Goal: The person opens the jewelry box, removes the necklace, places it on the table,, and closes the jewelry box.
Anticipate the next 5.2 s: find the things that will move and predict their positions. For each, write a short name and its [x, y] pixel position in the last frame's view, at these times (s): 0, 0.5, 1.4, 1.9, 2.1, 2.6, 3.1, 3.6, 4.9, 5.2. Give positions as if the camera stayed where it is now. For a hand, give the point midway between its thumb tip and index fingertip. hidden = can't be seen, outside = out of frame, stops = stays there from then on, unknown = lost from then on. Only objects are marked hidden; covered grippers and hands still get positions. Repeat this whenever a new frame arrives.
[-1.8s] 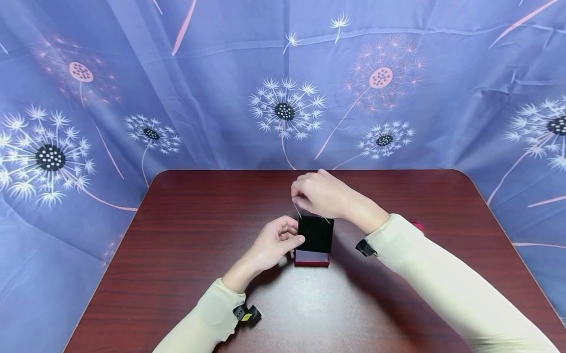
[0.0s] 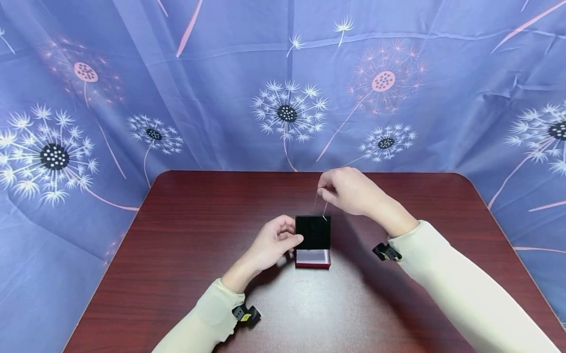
thin silver necklace: [322, 204] [328, 201] [334, 199] [334, 202] [330, 204] [328, 203] [328, 201] [335, 188] [343, 175] [344, 180]
right hand: [323, 193] [330, 189] [341, 186] [337, 190] [334, 190] [331, 187] [332, 182] [344, 161] [355, 156] [355, 165]

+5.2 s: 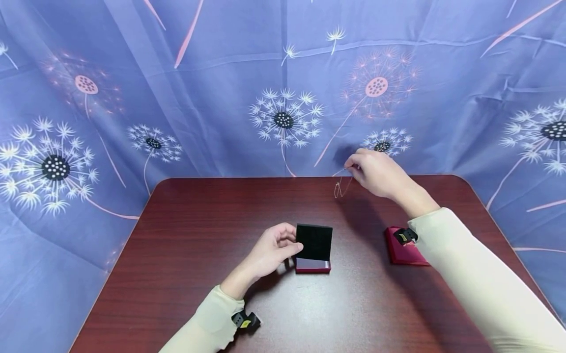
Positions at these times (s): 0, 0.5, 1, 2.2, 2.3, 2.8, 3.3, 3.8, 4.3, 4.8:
thin silver necklace: [341, 184] [342, 193] [342, 199] [342, 211] [342, 212] [342, 214] [343, 216] [343, 216] [341, 207] [341, 207]
right hand: [352, 169] [351, 183] [351, 195] [352, 234] [352, 236] [352, 244] [352, 248] [351, 245] [349, 239] [341, 237]

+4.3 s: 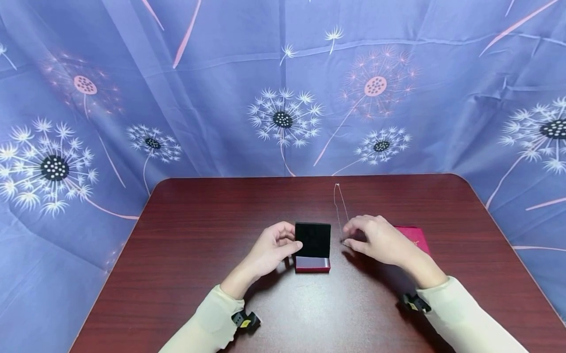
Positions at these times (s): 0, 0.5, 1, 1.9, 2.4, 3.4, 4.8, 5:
black foam insert: [313, 240] [312, 240] [313, 239] [316, 242] [317, 244] [318, 250] [314, 253] [314, 253]
left hand: [303, 241] [303, 240] [303, 242] [302, 244] [303, 253] [306, 257] stops
right hand: [348, 239] [340, 236] [328, 241] [331, 244] [333, 243] [331, 247] [328, 253] [329, 254]

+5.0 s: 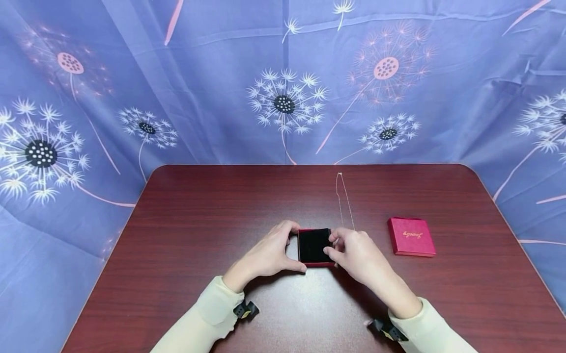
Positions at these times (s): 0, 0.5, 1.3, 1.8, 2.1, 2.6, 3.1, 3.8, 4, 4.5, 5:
red jewelry box lid with gold lettering: [412, 236] [412, 236] [412, 236] [412, 236] [412, 236] [412, 236] [412, 236] [411, 237] [410, 237] [409, 233] [390, 226]
right hand: [331, 246] [329, 247] [327, 248] [326, 247] [326, 248] [338, 239] [378, 230] [413, 238] [414, 238] [411, 235] [390, 228]

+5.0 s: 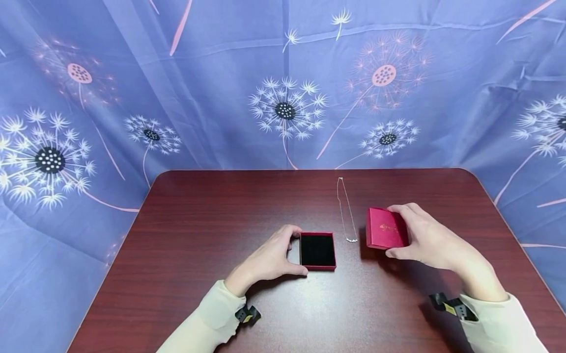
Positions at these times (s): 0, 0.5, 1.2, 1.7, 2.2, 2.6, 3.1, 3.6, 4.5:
red jewelry box lid with gold lettering: [388, 228] [367, 228] [335, 236] [322, 240] [317, 243] stops
red jewelry box base: [317, 252] [317, 252] [313, 256] [313, 265] [312, 267] [311, 269] hidden hidden hidden
right hand: [390, 232] [370, 231] [339, 239] [326, 245] [322, 247] stops

